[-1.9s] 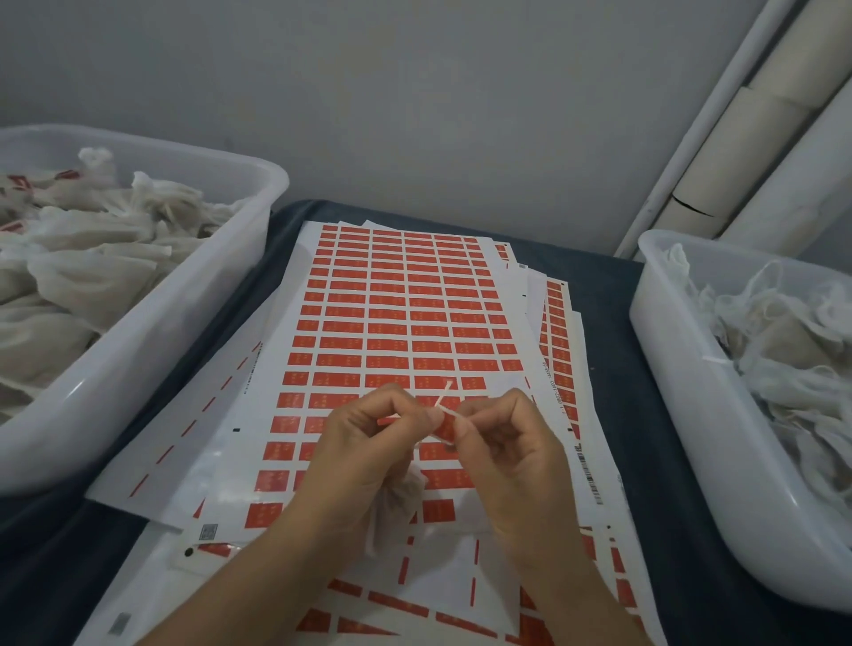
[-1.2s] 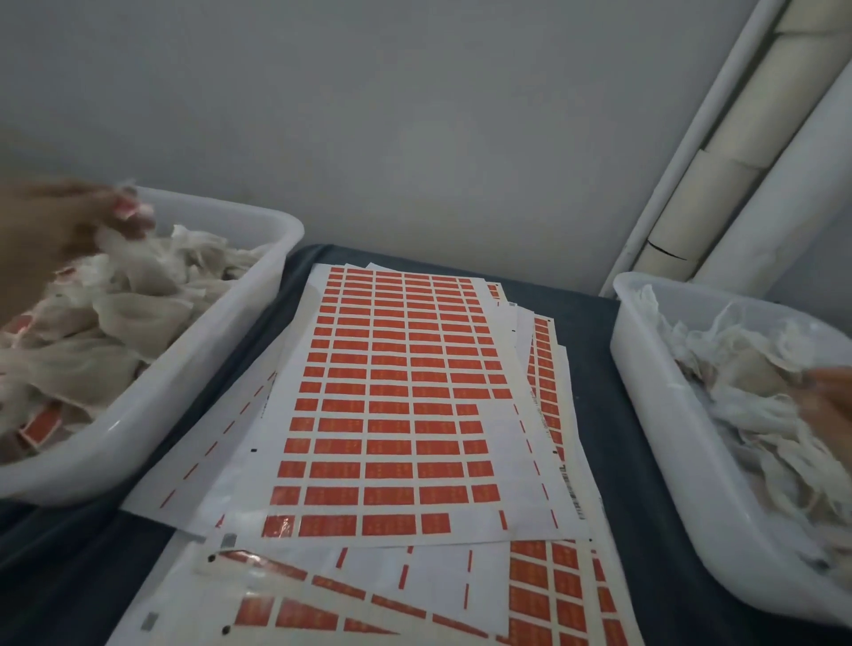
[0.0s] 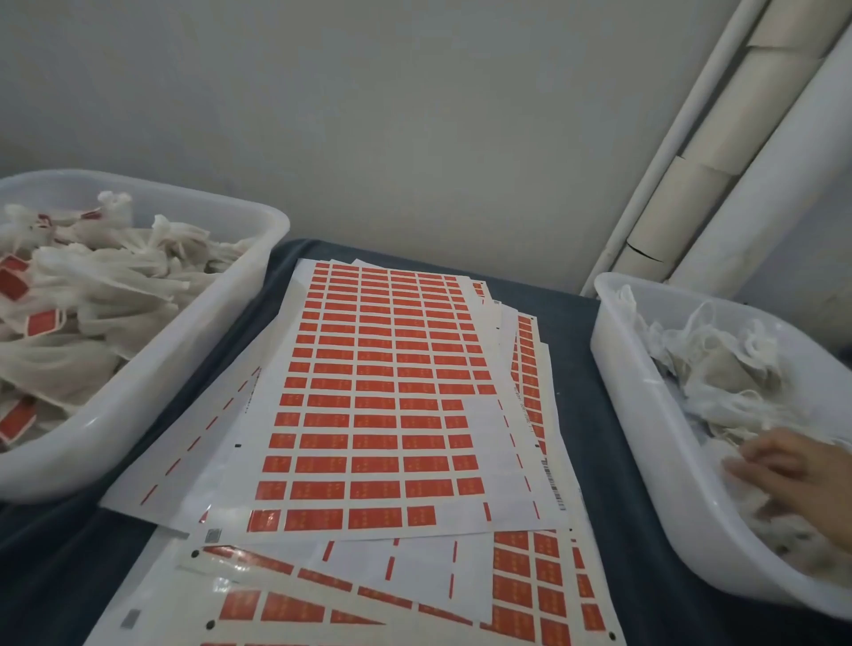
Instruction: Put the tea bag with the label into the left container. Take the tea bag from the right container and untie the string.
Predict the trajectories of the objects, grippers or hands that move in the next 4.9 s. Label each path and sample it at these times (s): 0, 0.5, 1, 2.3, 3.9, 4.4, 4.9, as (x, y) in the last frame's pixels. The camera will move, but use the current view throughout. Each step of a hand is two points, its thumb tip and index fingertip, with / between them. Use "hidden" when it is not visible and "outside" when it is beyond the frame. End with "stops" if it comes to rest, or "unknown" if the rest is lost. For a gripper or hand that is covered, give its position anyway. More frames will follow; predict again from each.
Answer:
white tea bag with string: hidden hidden (428, 486) (431, 496) (409, 417) (419, 466) (435, 470)

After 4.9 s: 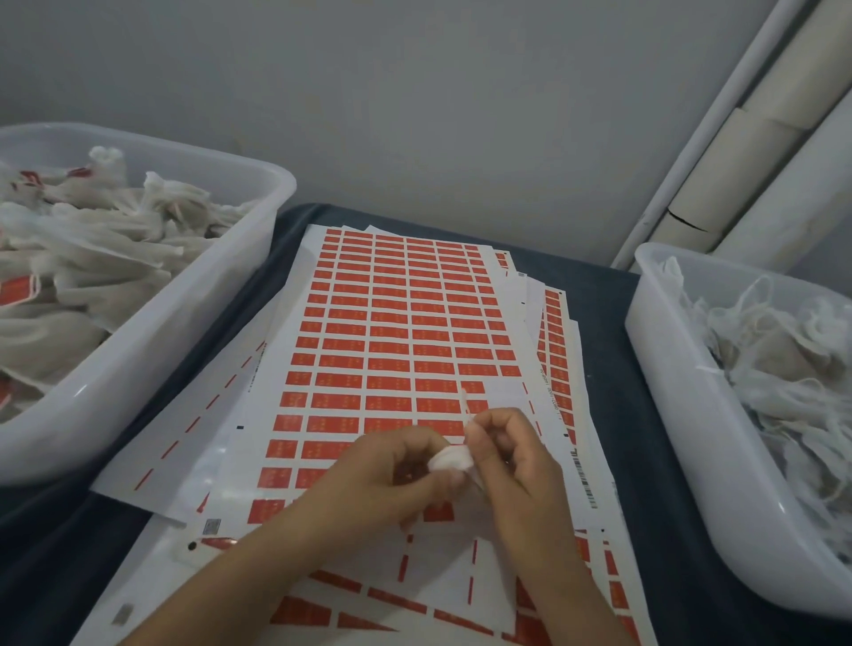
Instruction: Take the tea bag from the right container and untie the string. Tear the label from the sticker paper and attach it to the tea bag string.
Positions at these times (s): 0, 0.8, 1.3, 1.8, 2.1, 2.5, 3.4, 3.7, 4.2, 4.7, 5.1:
white tea bag with string: (454, 465) (458, 475) (465, 461) (468, 472) (478, 456) (458, 461) (372, 464) hidden hidden hidden hidden
small red sticker label: hidden hidden hidden hidden hidden hidden (483, 479) (483, 479) (475, 440) (472, 421) (466, 426)
left hand: (466, 474)/(469, 472) (456, 460)/(444, 424) (440, 444)/(438, 401) (451, 429)/(443, 408) (477, 457)/(463, 446) (443, 434)/(445, 448) (394, 388)/(414, 354) (463, 523)/(475, 447) (465, 473)/(477, 421) (477, 448)/(480, 425) (468, 438)/(475, 429)
right hand: (465, 430)/(458, 428) (454, 462)/(434, 446) (468, 445)/(457, 414) (469, 447)/(453, 403) (475, 440)/(470, 390) (460, 452)/(456, 400) (546, 424)/(564, 402) (542, 433)/(568, 407) (489, 459)/(498, 436) (480, 440)/(484, 421) (477, 451)/(475, 412)

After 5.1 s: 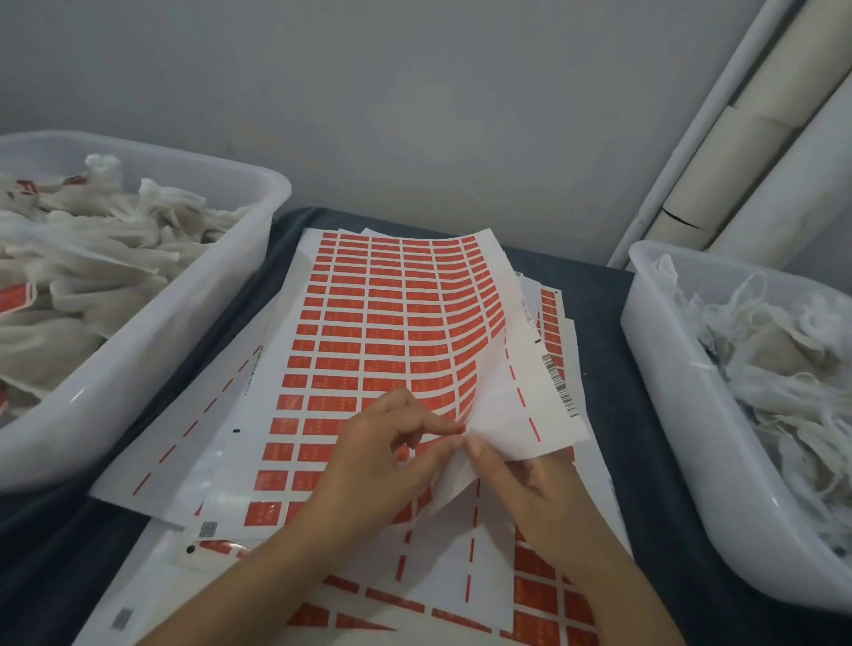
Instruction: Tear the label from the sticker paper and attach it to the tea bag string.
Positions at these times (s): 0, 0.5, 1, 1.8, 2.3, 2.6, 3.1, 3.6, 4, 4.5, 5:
white tea bag with string: hidden hidden (374, 458) hidden hidden hidden hidden hidden hidden (376, 498) (384, 506)
small red sticker label: (461, 425) (443, 424) (454, 432) (479, 356) (514, 349) (509, 353) (456, 442) (455, 444) (455, 446) (432, 418) (448, 432)
left hand: (464, 437)/(470, 428) (434, 405)/(432, 411) (448, 430)/(450, 418) (480, 492)/(478, 457) (446, 445)/(455, 436) (445, 433)/(446, 438) (438, 431)/(441, 441) (441, 427)/(443, 442) (449, 434)/(449, 447) (423, 415)/(426, 434) (444, 433)/(451, 437)
right hand: (472, 449)/(470, 412) (493, 436)/(496, 402) (499, 397)/(489, 444) (460, 459)/(465, 384) (478, 439)/(501, 376) (475, 433)/(499, 373) (468, 446)/(448, 442) (468, 447)/(457, 441) (464, 450)/(458, 443) (489, 424)/(486, 383) (481, 437)/(467, 432)

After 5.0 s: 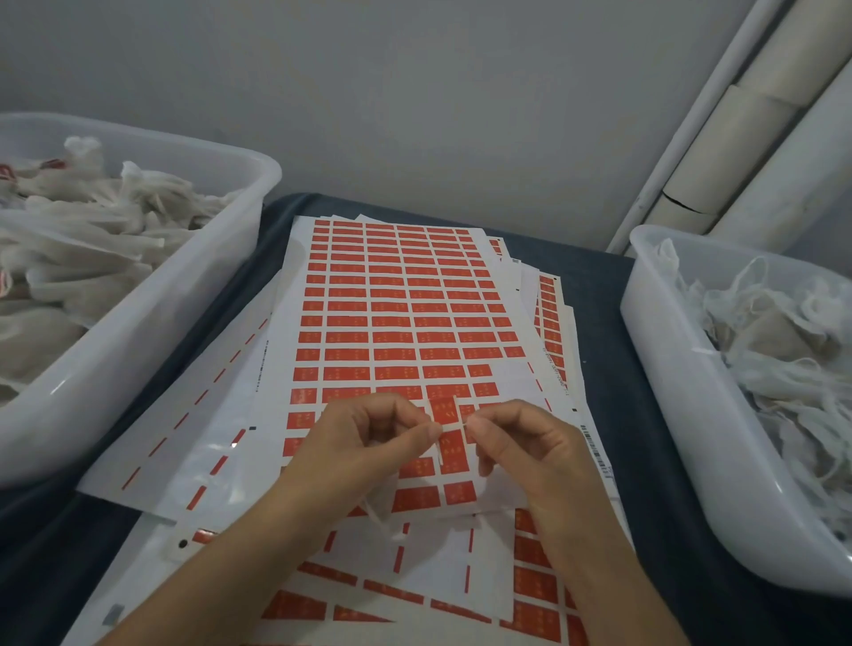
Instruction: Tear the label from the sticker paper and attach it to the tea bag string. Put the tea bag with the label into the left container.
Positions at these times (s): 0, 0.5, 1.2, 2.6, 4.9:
white tea bag with string: (381, 499) (384, 502) hidden (381, 517) hidden
left hand: (442, 424)/(449, 428) (448, 430)/(455, 425) (443, 459)/(458, 430) (443, 432)/(462, 426) unknown

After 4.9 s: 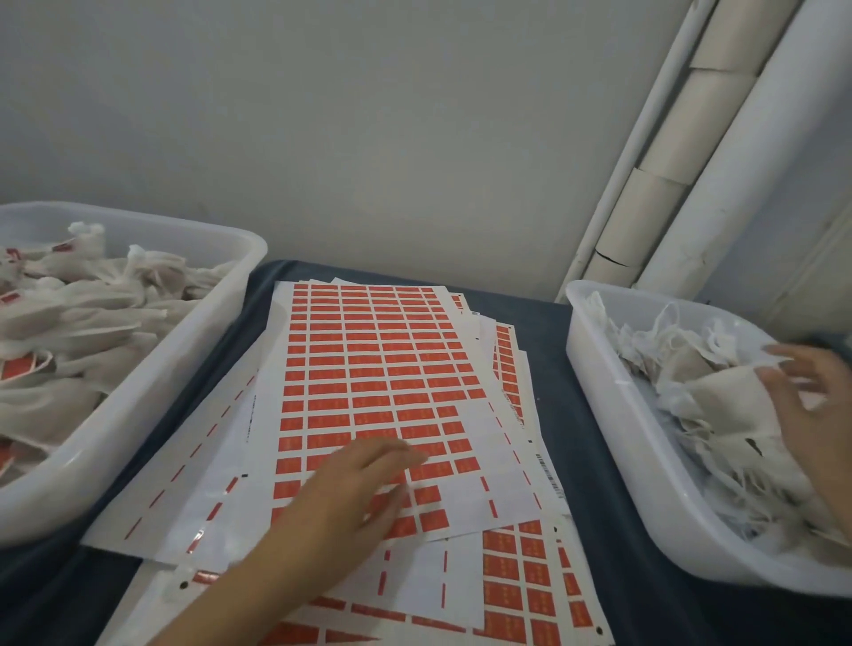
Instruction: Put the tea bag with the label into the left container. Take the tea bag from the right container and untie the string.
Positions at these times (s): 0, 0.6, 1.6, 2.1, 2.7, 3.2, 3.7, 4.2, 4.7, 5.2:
white tea bag with string: hidden (405, 465) (371, 526) (426, 530) (408, 474) (369, 425) (394, 449) (404, 489) (430, 499) (408, 482)

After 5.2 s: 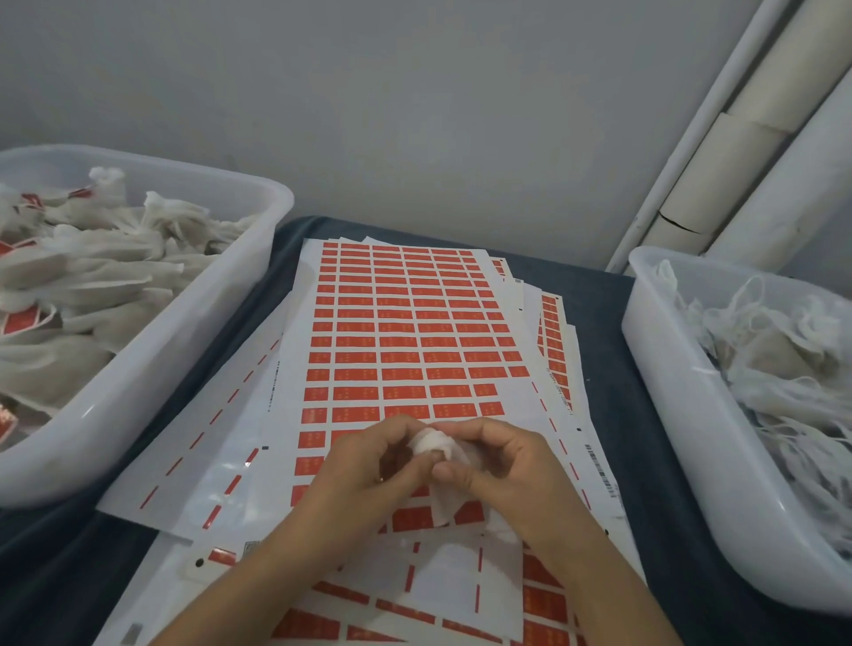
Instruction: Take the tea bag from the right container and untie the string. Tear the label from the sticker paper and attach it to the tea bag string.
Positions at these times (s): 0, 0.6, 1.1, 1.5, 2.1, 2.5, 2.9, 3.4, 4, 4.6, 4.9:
white tea bag with string: (443, 473) (433, 477) (447, 464) (463, 443) (444, 466) (467, 473) (460, 479) hidden hidden hidden hidden
left hand: (441, 458)/(446, 441) (431, 441)/(426, 396) (451, 441)/(424, 365) (460, 457)/(459, 423) (447, 424)/(435, 446) (390, 406)/(394, 397) (386, 384)/(400, 385) (464, 441)/(467, 422) (477, 474)/(478, 451) (499, 412)/(493, 381) (500, 416)/(485, 378)
right hand: (435, 466)/(428, 429) (438, 451)/(408, 446) (460, 426)/(418, 424) (461, 426)/(430, 444) (449, 438)/(424, 431) (456, 436)/(440, 401) (459, 435)/(441, 411) (538, 422)/(566, 396) (526, 430)/(510, 403) (505, 419)/(508, 400) (512, 420)/(519, 405)

